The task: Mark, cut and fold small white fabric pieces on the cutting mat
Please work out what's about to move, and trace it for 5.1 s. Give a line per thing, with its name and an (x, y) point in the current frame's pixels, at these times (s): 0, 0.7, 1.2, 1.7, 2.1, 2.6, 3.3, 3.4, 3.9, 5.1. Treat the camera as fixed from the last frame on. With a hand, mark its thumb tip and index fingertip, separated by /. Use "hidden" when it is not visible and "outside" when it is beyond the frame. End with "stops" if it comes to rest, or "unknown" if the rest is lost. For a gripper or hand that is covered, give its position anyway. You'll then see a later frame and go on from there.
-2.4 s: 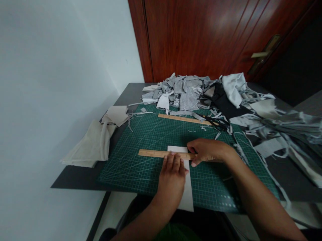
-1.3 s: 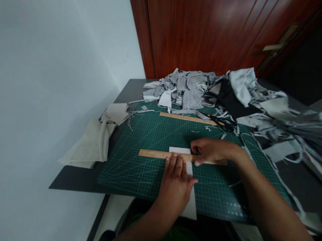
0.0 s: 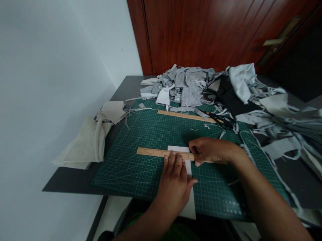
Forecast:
left hand: (198, 182)/(186, 161) (200, 185)/(186, 162) (201, 186)/(186, 162) (200, 187)/(188, 162) (194, 191)/(194, 168) (193, 195)/(192, 168) (192, 192)/(191, 167) (192, 192)/(191, 165) (192, 190)/(185, 164) (192, 191)/(186, 165)

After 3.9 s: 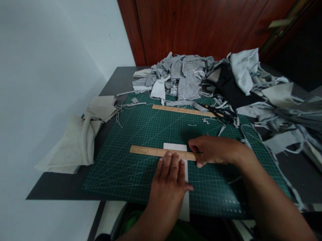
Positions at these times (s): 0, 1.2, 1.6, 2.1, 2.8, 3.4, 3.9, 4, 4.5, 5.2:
left hand: (190, 189)/(183, 162) (190, 189)/(183, 163) (191, 190)/(183, 163) (190, 190)/(183, 163) (209, 224)/(185, 160) (207, 218)/(185, 159) (207, 216)/(184, 159) (206, 215)/(184, 159) stops
right hand: (202, 167)/(199, 157) (199, 166)/(198, 156) (201, 166)/(198, 157) (201, 166)/(199, 156) (202, 166)/(199, 156) (201, 165)/(198, 156) (202, 165)/(198, 156) (202, 165)/(198, 157) (202, 166)/(199, 156) (204, 155)/(206, 147)

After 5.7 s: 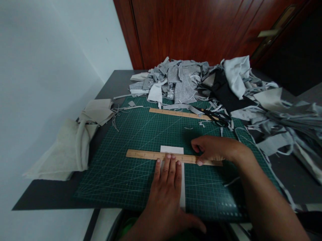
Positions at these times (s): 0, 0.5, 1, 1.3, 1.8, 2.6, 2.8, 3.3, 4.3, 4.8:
right hand: (201, 165)/(200, 154) (195, 164)/(197, 158) (196, 167)/(197, 158) (195, 166)/(196, 158) (195, 166)/(197, 158) (196, 166)/(197, 158) (196, 166)/(197, 158) (193, 166)/(196, 158) (186, 160)/(195, 155) (188, 161)/(195, 155)

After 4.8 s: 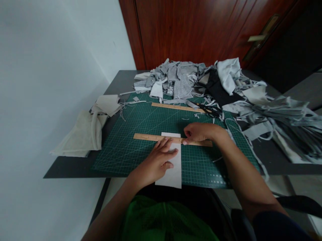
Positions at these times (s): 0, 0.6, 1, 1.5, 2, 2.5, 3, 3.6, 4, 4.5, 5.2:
left hand: (170, 164)/(180, 151) (172, 164)/(179, 157) (171, 164)/(179, 157) (170, 164)/(179, 156) (178, 170)/(180, 163) (174, 163)/(179, 164) (177, 158)/(182, 145) (178, 158)/(178, 146) stops
right hand: (184, 144)/(190, 140) (184, 145)/(191, 140) (185, 145)/(190, 139) (185, 145)/(190, 140) (185, 146)/(190, 140) (185, 145)/(190, 140) (185, 145)/(190, 140) (187, 145)/(190, 142) (188, 145)/(190, 142) (189, 146)/(190, 142) (181, 137)/(184, 138)

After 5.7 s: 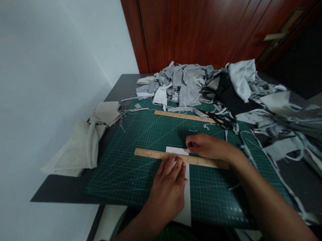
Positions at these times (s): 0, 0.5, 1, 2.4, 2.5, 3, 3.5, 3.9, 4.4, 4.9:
right hand: (188, 149)/(189, 152) (190, 147)/(195, 149) (191, 148)/(195, 149) (190, 147)/(195, 149) (190, 148)/(195, 149) (191, 145)/(195, 147) (191, 144)/(196, 146) (188, 143)/(194, 147) (182, 139)/(178, 136) (182, 140)/(178, 143)

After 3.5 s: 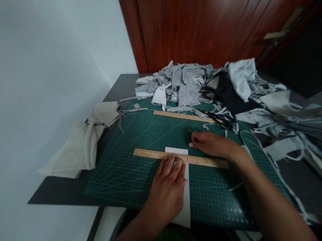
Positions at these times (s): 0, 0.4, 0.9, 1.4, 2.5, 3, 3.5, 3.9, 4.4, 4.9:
pink tailor's chalk: hidden hidden (183, 139) (183, 140) (173, 139) (194, 122) (187, 124) stops
right hand: (190, 144)/(196, 147) (187, 144)/(194, 148) (182, 139)/(177, 137) (181, 140)/(178, 143) (172, 139)/(169, 134) (193, 121)/(193, 121) (186, 124)/(186, 124) stops

